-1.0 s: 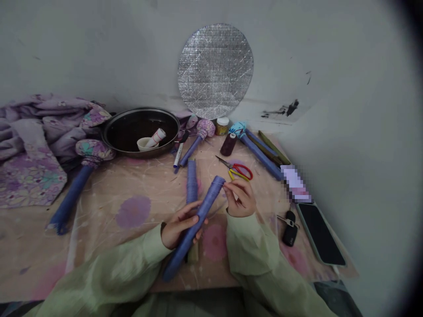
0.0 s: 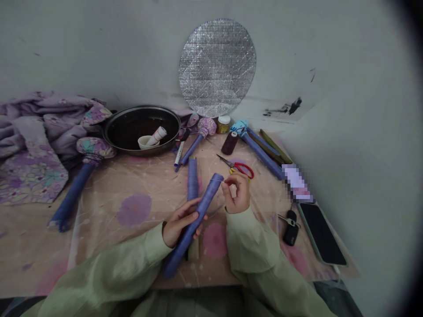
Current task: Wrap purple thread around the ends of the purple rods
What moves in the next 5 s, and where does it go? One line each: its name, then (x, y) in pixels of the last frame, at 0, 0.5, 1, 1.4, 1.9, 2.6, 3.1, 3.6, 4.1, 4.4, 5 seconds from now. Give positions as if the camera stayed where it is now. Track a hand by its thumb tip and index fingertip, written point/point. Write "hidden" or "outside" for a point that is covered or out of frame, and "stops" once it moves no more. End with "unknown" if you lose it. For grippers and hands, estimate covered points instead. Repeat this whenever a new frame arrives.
right hand: (226, 184)/(226, 179) (228, 186)/(225, 183) (227, 185)/(223, 186) (225, 188)/(222, 188) (225, 186)/(220, 179) (225, 189)/(222, 183) (227, 187)/(224, 179) (224, 189)/(222, 183) (221, 188)/(219, 187) (224, 187)/(221, 189) (223, 188)/(221, 191)

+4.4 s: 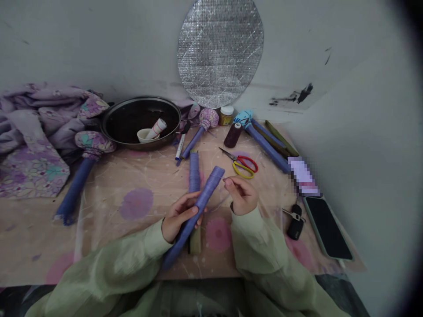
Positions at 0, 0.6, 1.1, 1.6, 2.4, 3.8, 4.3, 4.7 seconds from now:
fully wrapped purple rod: (194, 217) (193, 219) (190, 223) (193, 221) (188, 221) (195, 229) (197, 227) (173, 207)
strand of purple thread: (225, 184) (225, 184) hidden hidden (223, 187) hidden hidden (226, 194)
left hand: (198, 209)/(202, 195) (196, 212)/(202, 197) (193, 216)/(203, 207) (200, 225)/(207, 204) (198, 210)/(206, 202) (204, 218)/(211, 195) (214, 209)/(215, 184) (188, 190)/(186, 164)
right hand: (227, 181)/(223, 183) (226, 183)/(224, 186) (225, 185)/(223, 187) (226, 186)/(226, 185) (224, 180)/(222, 182) (225, 191)/(211, 181) (227, 196)/(212, 176) (229, 172)/(227, 169)

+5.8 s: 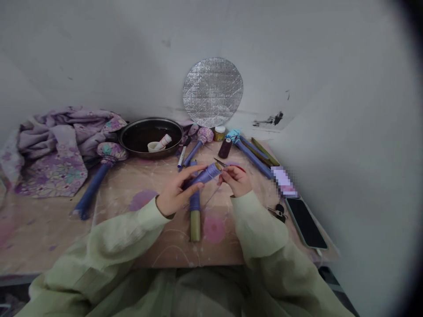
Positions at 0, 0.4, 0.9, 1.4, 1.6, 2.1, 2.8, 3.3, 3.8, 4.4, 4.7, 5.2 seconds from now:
fully wrapped purple rod: (187, 188) (169, 187) (165, 194) (165, 197) (171, 199) (176, 205) (171, 200) (171, 199) (173, 199) (176, 200) stops
strand of purple thread: (217, 188) (216, 190) (213, 190) (210, 188) (211, 188) (209, 192) (210, 197) (215, 201) (208, 194) (205, 201) (204, 201) (200, 197)
left hand: (202, 186)/(206, 167) (189, 188)/(202, 175) (184, 191)/(200, 180) (190, 192)/(199, 177) (191, 193)/(203, 179) (199, 196)/(206, 186) (203, 195)/(205, 193) (201, 196)/(203, 195) (200, 200)/(203, 200) (201, 209)/(202, 207) (200, 212)/(203, 210) (198, 206)/(200, 206)
right hand: (221, 171)/(220, 174) (222, 175)/(223, 176) (211, 179)/(210, 182) (207, 184)/(208, 188) (208, 184)/(209, 189) (206, 189)/(206, 192) (206, 194)/(206, 199) (216, 190)/(208, 197) (206, 189)/(203, 197) (201, 193)/(201, 193) (198, 194)/(200, 192) (203, 192)/(194, 187)

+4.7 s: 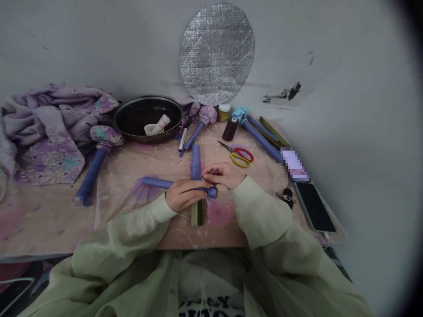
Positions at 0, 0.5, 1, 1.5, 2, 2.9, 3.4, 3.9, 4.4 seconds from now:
left hand: (203, 199)/(206, 197) (200, 193)/(202, 193) (201, 181)/(204, 180) (204, 178)/(206, 176) (206, 180)/(209, 179) (208, 178)/(208, 177) (209, 180)/(210, 179) (212, 183)/(211, 182) (210, 186)/(212, 185)
right hand: (200, 180)/(202, 177) (206, 178)/(196, 173) (204, 188)/(202, 189) (206, 190)/(201, 196) (213, 191)/(208, 196) (207, 185)/(206, 188) (212, 190)/(208, 195) (215, 186)/(212, 188) (211, 185)/(211, 185)

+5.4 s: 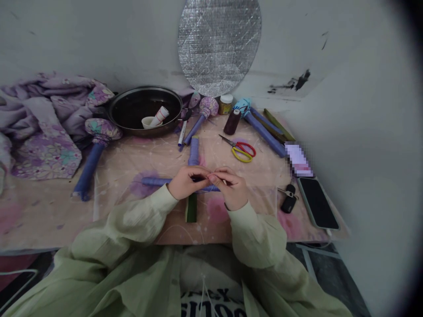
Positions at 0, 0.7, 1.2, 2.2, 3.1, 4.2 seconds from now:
strand of purple thread: (211, 177) (210, 178) (213, 182) (211, 178) (202, 176) (216, 192)
left hand: (214, 182)/(214, 181) (215, 181)/(217, 181) (217, 191)/(215, 185) (212, 177)/(212, 175) (201, 176)/(203, 175) (200, 171)/(197, 170)
right hand: (210, 177)/(207, 176) (210, 179)/(208, 175) (208, 179)/(216, 166) (212, 180)/(212, 169) (200, 180)/(203, 164) (226, 183)/(229, 191)

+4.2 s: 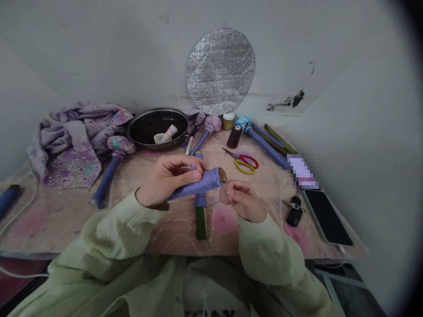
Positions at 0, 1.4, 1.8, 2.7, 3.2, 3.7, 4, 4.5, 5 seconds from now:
fully wrapped purple rod: (185, 188) (169, 188) (176, 189) (184, 197) (174, 192) (173, 191) (171, 191) (170, 191) (175, 192)
strand of purple thread: (219, 199) (217, 199) (216, 202) (218, 199) (216, 201) (219, 191) (224, 190) (227, 193) (212, 188)
left hand: (204, 178)/(202, 178) (214, 199)/(219, 201) (212, 191)/(218, 192) (215, 200)/(214, 198) (212, 209)/(214, 209) (205, 185)/(202, 183) (203, 186)/(201, 184) (199, 182)/(197, 179) (207, 183)/(203, 180)
right hand: (227, 190)/(231, 199) (224, 195)/(218, 203) (223, 204)/(214, 207) (221, 199)/(229, 206) (217, 197)/(220, 205) (224, 189)/(226, 196) (236, 182)/(239, 189) (244, 177)/(249, 185) (214, 192)/(212, 188)

